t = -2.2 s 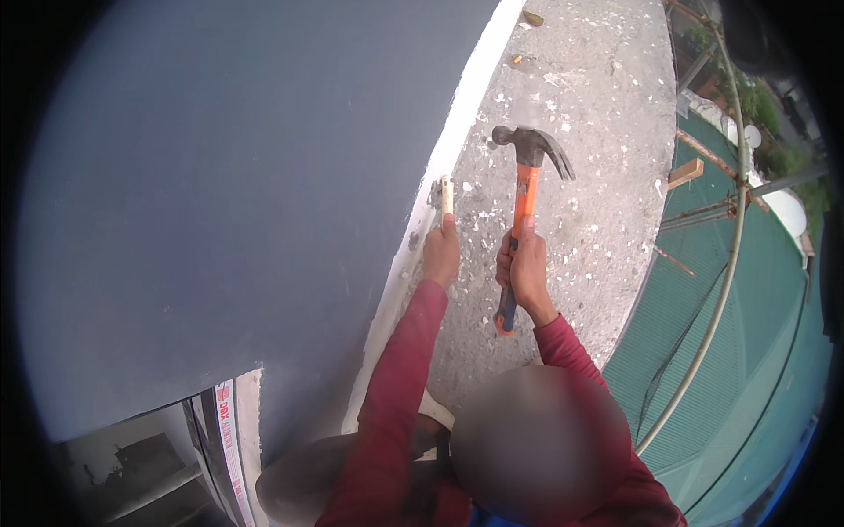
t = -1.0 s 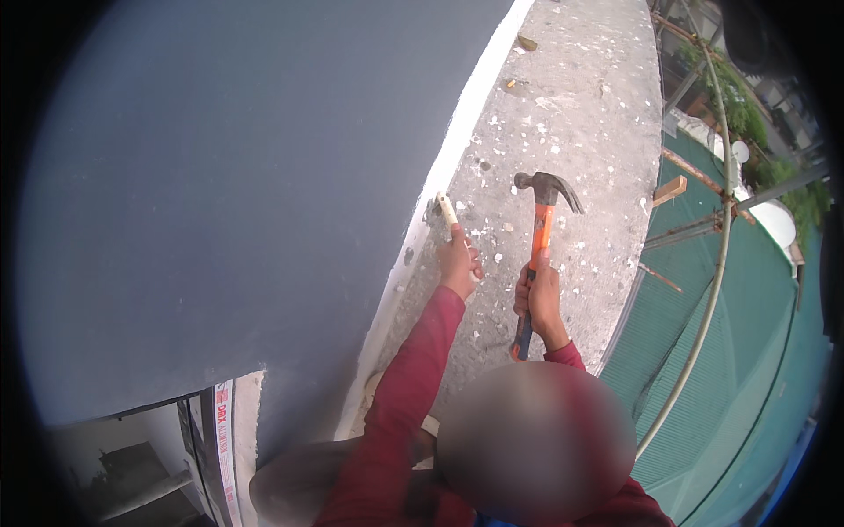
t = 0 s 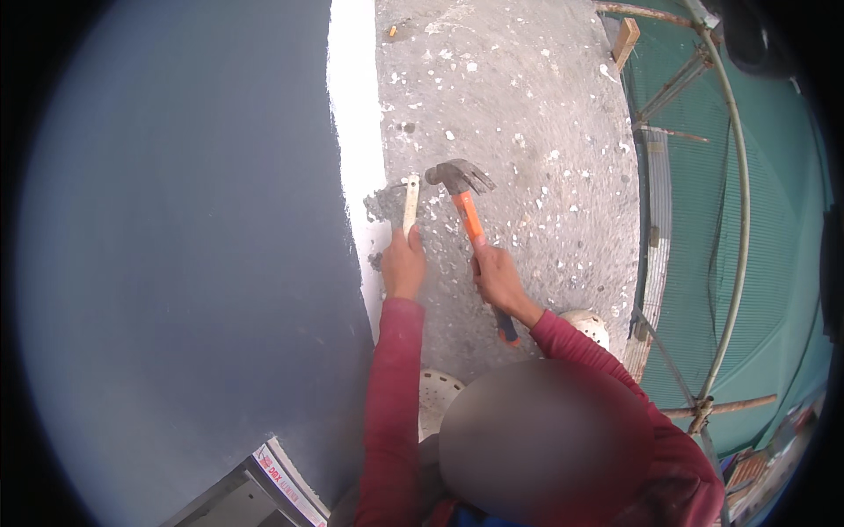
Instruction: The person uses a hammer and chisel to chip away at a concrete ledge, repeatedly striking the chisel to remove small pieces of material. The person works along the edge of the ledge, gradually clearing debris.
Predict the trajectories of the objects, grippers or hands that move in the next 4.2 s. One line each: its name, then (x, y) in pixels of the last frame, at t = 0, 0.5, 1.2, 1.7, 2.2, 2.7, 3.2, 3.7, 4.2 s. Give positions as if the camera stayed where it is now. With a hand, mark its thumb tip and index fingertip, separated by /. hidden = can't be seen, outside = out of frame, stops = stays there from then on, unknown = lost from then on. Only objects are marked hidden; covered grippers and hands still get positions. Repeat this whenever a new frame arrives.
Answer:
claw hammer with orange and black handle: (476, 237) (478, 222) (495, 202) (454, 231) (464, 222) (478, 204) (467, 230) (495, 237) (500, 237)
chisel with white pipe handle: (410, 217) (409, 220) (408, 216) (407, 213) (404, 212) (404, 211) (408, 221) (421, 244) (432, 247)
left hand: (416, 229)/(409, 241) (414, 227)/(406, 242) (416, 221)/(409, 239) (413, 217)/(406, 237) (412, 215)/(404, 236) (410, 214)/(404, 234) (416, 233)/(410, 250) (425, 247)/(423, 263) (432, 246)/(432, 261)
right hand: (479, 237)/(481, 273) (479, 220)/(465, 260) (501, 204)/(477, 241) (478, 209)/(466, 250) (471, 210)/(465, 250) (483, 202)/(470, 240) (473, 215)/(473, 255) (499, 227)/(496, 267) (503, 232)/(501, 266)

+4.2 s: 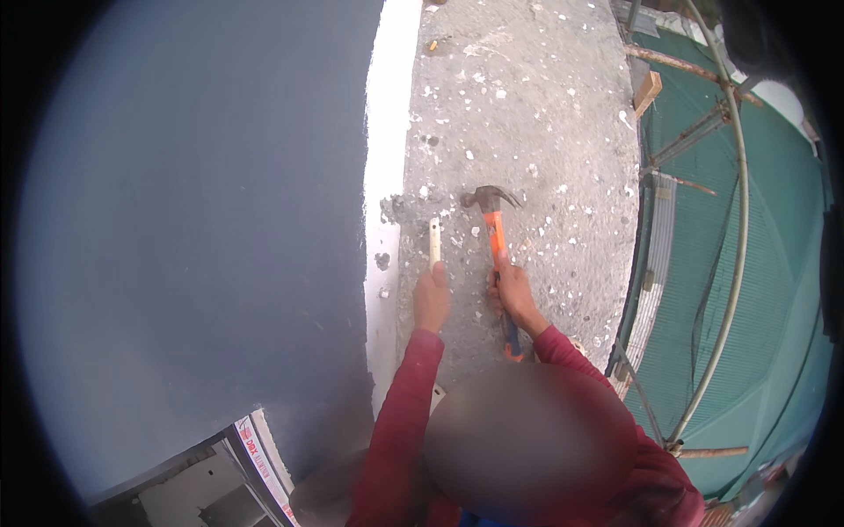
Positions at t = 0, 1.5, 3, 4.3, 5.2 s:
claw hammer with orange and black handle: (500, 257) (488, 261) (492, 250) (467, 251) (463, 251)
chisel with white pipe handle: (435, 256) (413, 244) (408, 244) stops
left hand: (436, 255)/(433, 269) (418, 254)/(418, 272) (413, 252)/(419, 269) stops
right hand: (504, 252)/(497, 284) (488, 266)/(466, 296) (483, 255)/(470, 290) (469, 251)/(463, 289) (460, 245)/(463, 285)

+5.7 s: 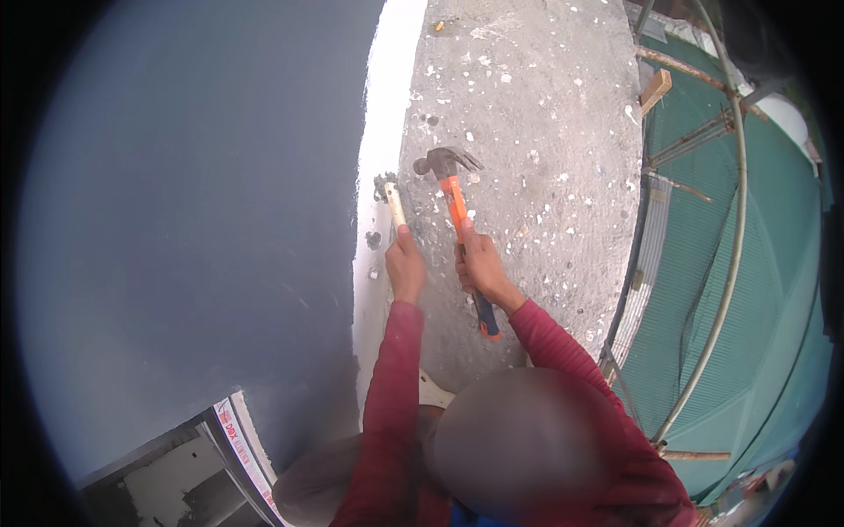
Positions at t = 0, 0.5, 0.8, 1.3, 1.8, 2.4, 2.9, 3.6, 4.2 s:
claw hammer with orange and black handle: (462, 227) (490, 238) (487, 235) (502, 222) (440, 234) (473, 212) (454, 229) (463, 254) (464, 252)
chisel with white pipe handle: (400, 220) (404, 218) (404, 220) (406, 217) (406, 217) (405, 217) (405, 219) (407, 236) (398, 217)
left hand: (400, 226)/(416, 254) (408, 225)/(416, 243) (409, 229)/(420, 248) (410, 226)/(427, 247) (409, 224)/(427, 245) (409, 224)/(427, 249) (409, 227)/(427, 249) (410, 249)/(420, 274) (404, 229)/(400, 247)
right hand: (467, 223)/(462, 263) (492, 239)/(488, 274) (486, 248)/(480, 280) (484, 232)/(468, 263) (459, 223)/(458, 259) (475, 217)/(468, 253) (456, 232)/(460, 270) (468, 255)/(463, 291) (468, 257)/(460, 290)

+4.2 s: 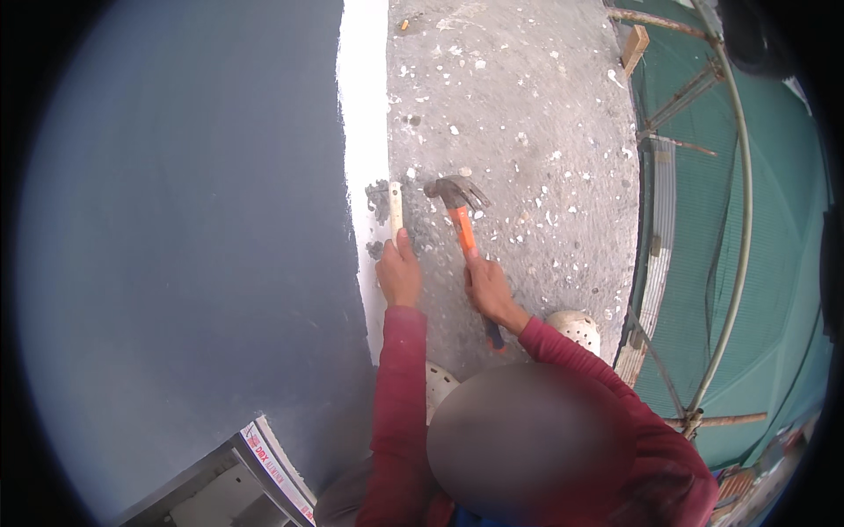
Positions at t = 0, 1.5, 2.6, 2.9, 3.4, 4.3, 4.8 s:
claw hammer with orange and black handle: (468, 248) (477, 225) (476, 220) (468, 233) (498, 236) (439, 219) (466, 207)
left hand: (404, 234)/(404, 252) (399, 224)/(403, 247) (401, 222)/(406, 248) (402, 222)/(407, 247) (405, 216)/(423, 242) (398, 215)/(415, 239) (399, 218)/(423, 242)
right hand: (472, 252)/(470, 286) (482, 223)/(466, 264) (484, 216)/(466, 255) (477, 222)/(468, 262) (505, 233)/(495, 270) (458, 205)/(457, 248) (470, 198)/(462, 244)

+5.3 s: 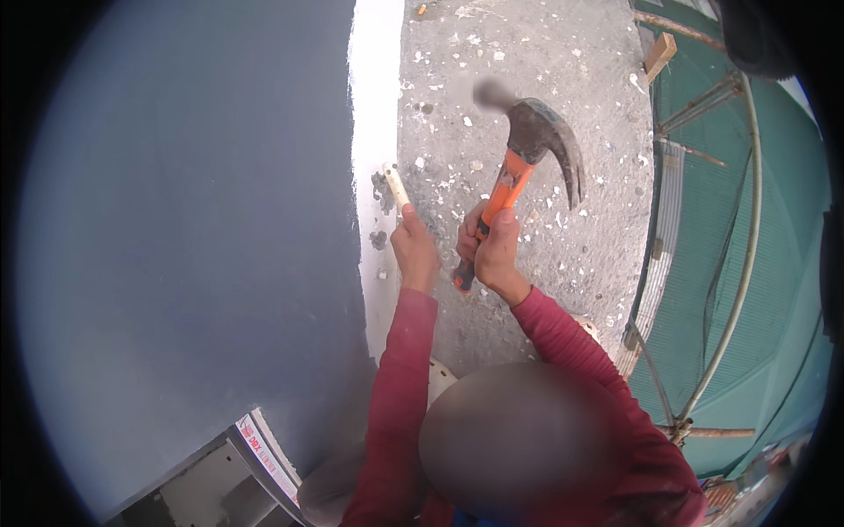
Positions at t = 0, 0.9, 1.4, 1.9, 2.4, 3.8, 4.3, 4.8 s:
claw hammer with orange and black handle: (502, 195) (516, 223) (517, 241) (515, 247) (516, 244) (577, 265) (515, 233) (521, 244)
chisel with white pipe handle: (404, 203) (410, 205) (381, 226) (381, 226) (381, 226) (402, 210) (410, 217) (413, 236)
left hand: (406, 207)/(424, 231) (412, 203)/(433, 222) (408, 219)/(393, 214) outside outside (427, 213)/(434, 222) (432, 228)/(436, 225) (427, 258)/(426, 263)
right hand: (491, 199)/(474, 237) (519, 220)/(514, 260) (513, 242)/(516, 276) (512, 241)/(515, 276) (515, 240)/(516, 275) (570, 281)/(587, 290) (509, 242)/(522, 221) (510, 252)/(528, 244)

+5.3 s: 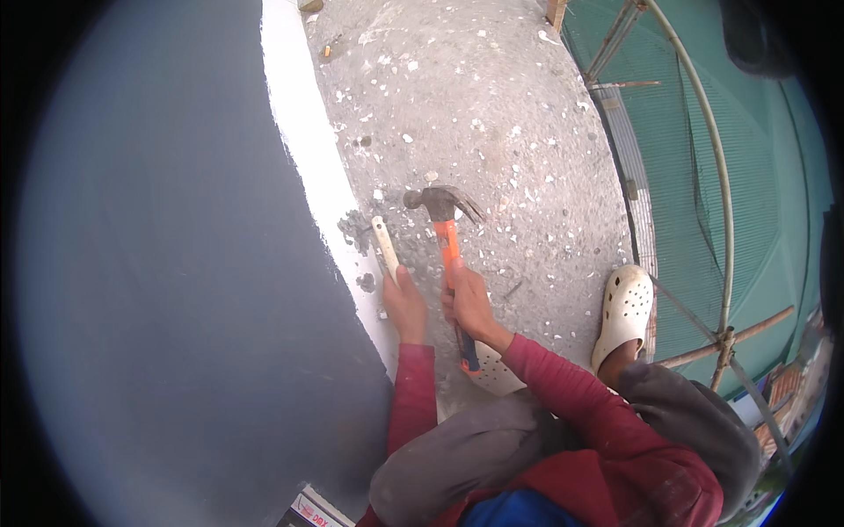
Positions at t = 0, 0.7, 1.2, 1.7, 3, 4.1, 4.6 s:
claw hammer with orange and black handle: (452, 266) (455, 264) (441, 247) (436, 246) (428, 230) (451, 210) (443, 222)
chisel with white pipe handle: (392, 261) (382, 252) (379, 252) (381, 253) (376, 245) stops
left hand: (401, 267)/(405, 276) (392, 260)/(392, 262) (395, 261)/(394, 263) (398, 261)/(397, 266) (392, 251)/(403, 261) (390, 251)/(399, 258) (389, 250)/(398, 255)
right hand: (460, 258)/(449, 289) (449, 270)/(449, 284) (450, 245)/(441, 276) (443, 248)/(438, 274) (431, 221)/(438, 259) (461, 196)/(453, 245) (449, 202)/(441, 255)

